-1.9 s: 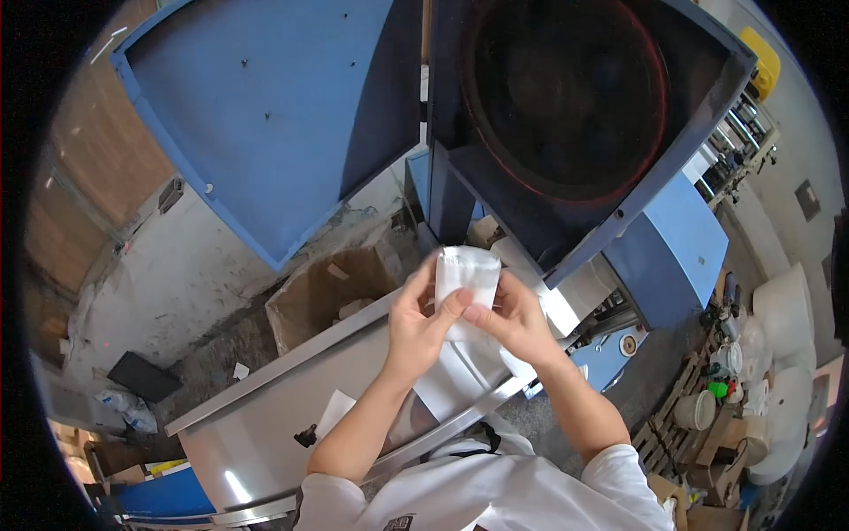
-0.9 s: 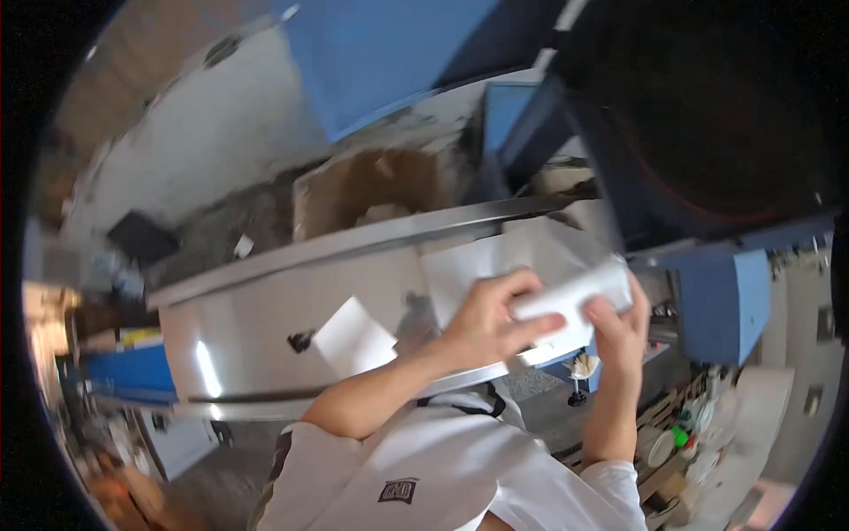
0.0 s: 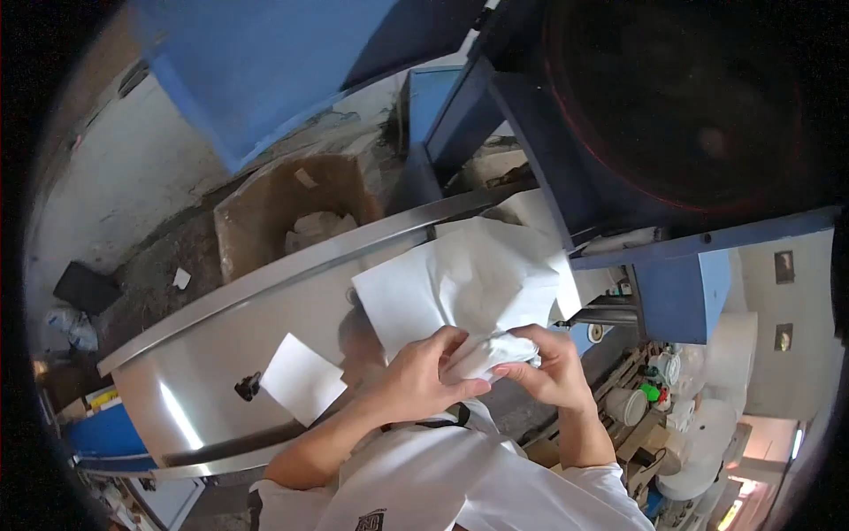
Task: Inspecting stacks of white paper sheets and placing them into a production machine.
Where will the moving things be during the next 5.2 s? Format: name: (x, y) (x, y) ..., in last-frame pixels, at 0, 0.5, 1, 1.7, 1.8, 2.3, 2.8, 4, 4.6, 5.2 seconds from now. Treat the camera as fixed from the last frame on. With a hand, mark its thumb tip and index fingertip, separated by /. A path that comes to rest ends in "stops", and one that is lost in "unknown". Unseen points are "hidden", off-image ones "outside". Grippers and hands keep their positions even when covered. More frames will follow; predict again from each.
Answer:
folded bundle of white sheets with serrated edges: (491, 356) (572, 200) (610, 225) (612, 227) (620, 241) (618, 238) (489, 278) (442, 256) (451, 260) (427, 259)
left hand: (492, 384)/(474, 340) (586, 228)/(555, 197) (610, 249)/(598, 207) (612, 255)/(618, 221) (594, 263)/(616, 217) (598, 262)/(608, 219) (475, 312)/(504, 266) (451, 299)/(447, 265) (428, 283)/(437, 261) (408, 292)/(432, 282)
right hand: (501, 370)/(506, 343) (594, 322)/(593, 305) (559, 327)/(561, 313) (537, 335)/(543, 320) (536, 335)/(542, 318) (531, 331)/(536, 314) (526, 308)/(525, 244) (476, 308)/(485, 272) (505, 288)/(498, 280) (483, 322)/(492, 306)

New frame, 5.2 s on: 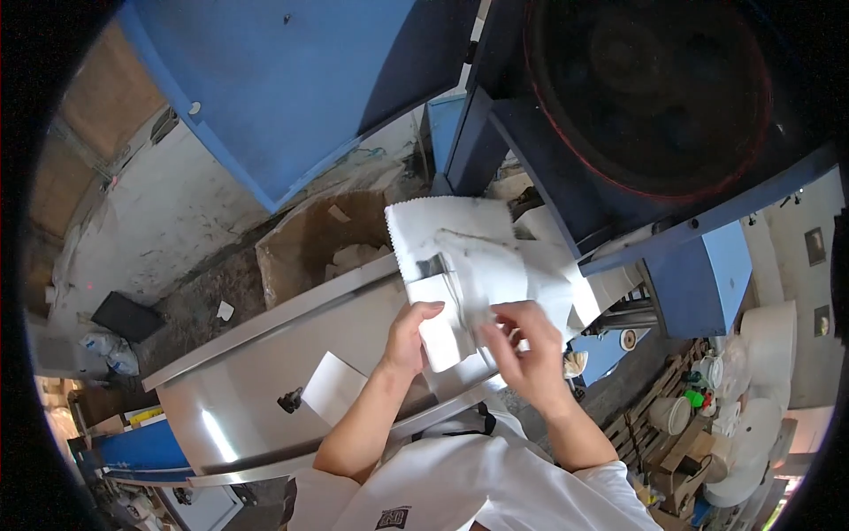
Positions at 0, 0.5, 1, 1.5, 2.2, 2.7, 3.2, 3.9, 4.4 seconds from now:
folded bundle of white sheets with serrated edges: (448, 275) (444, 288) (447, 283) (451, 289) (451, 285) (447, 287) (433, 316) (420, 289) (433, 285)
small folded white sheet: hidden hidden hidden hidden (479, 314) (498, 300) (391, 198) hidden hidden
left hand: (435, 306)/(457, 297) (446, 313)/(463, 293) (458, 310)/(470, 295) (459, 302)/(471, 285) (424, 286)/(465, 278) (455, 297)/(461, 282) (434, 323)/(434, 302) (448, 313)/(446, 290) (455, 309)/(454, 290)
right hand: (499, 326)/(506, 311) (482, 319)/(484, 309) (476, 322)/(480, 312) (485, 321)/(487, 315) (497, 312)/(495, 306) (525, 286)/(524, 283) (416, 193)/(424, 177) (476, 322)/(485, 295) (481, 323)/(484, 301)

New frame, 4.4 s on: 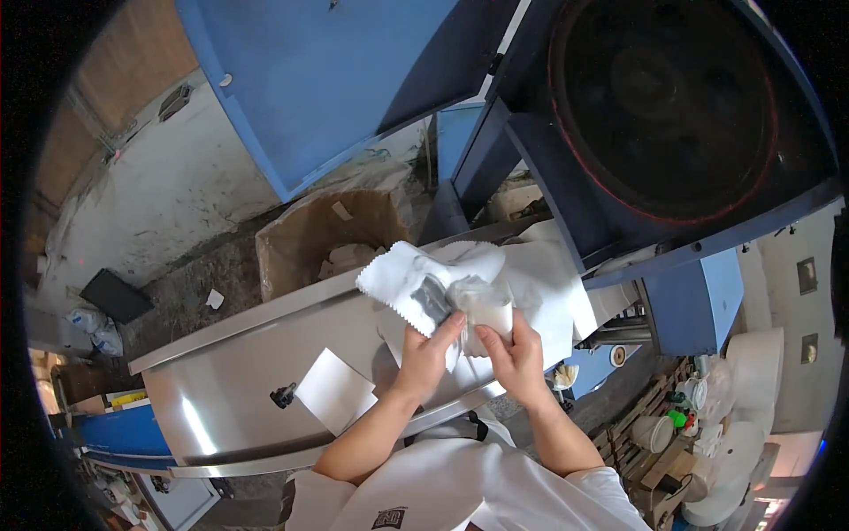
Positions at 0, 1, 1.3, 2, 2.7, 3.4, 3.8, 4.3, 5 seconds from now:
folded bundle of white sheets with serrated edges: (440, 291) (442, 296) (442, 296) (442, 298) (451, 310) (441, 306) (432, 301) (431, 301) (428, 310)
left hand: (462, 316)/(461, 297) (474, 316)/(468, 293) (476, 318)/(467, 294) (483, 314)/(475, 296) (423, 297)/(455, 288) (449, 304)/(463, 296) (427, 289)/(440, 285) (411, 283)/(427, 278) (318, 281)/(319, 263)
right hand: (486, 331)/(489, 310) (503, 310)/(492, 297) (503, 310)/(491, 298) (497, 312)/(500, 296) (486, 324)/(480, 310) (466, 325)/(474, 321) (470, 333)/(480, 321) (469, 328)/(455, 320) (476, 332)/(475, 319)

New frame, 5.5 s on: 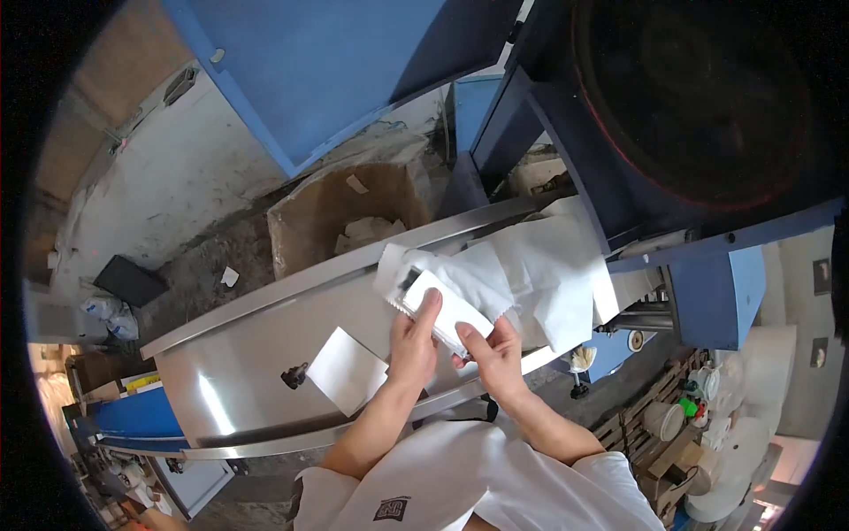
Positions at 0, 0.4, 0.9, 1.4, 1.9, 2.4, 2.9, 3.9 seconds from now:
folded bundle of white sheets with serrated edges: (442, 296) (447, 297) (436, 289) (451, 285) (468, 292) (497, 317) (484, 301) (489, 215)
left hand: (432, 294)/(447, 292) (430, 298)/(439, 291) (423, 286)/(424, 266) (444, 280)/(449, 272) (415, 262)/(425, 246) (443, 297)/(451, 269) (413, 281)/(391, 204) (539, 304)/(539, 244)
right hand: (467, 327)/(471, 318) (524, 273)/(505, 271) (440, 363)/(433, 307) (462, 344)/(489, 301) (514, 327)/(517, 322) (531, 370)/(527, 341) (545, 360)/(540, 335) (568, 281)/(578, 243)

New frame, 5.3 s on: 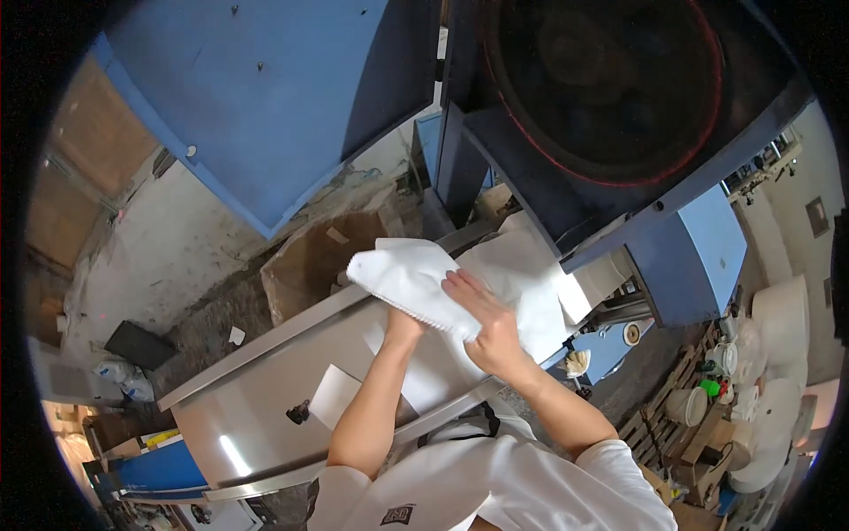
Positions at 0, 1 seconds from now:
folded bundle of white sheets with serrated edges: (414, 285) (456, 284)
left hand: (438, 285)/(430, 264) (392, 257)/(395, 254)
right hand: (470, 314)/(456, 282) (492, 307)/(488, 293)

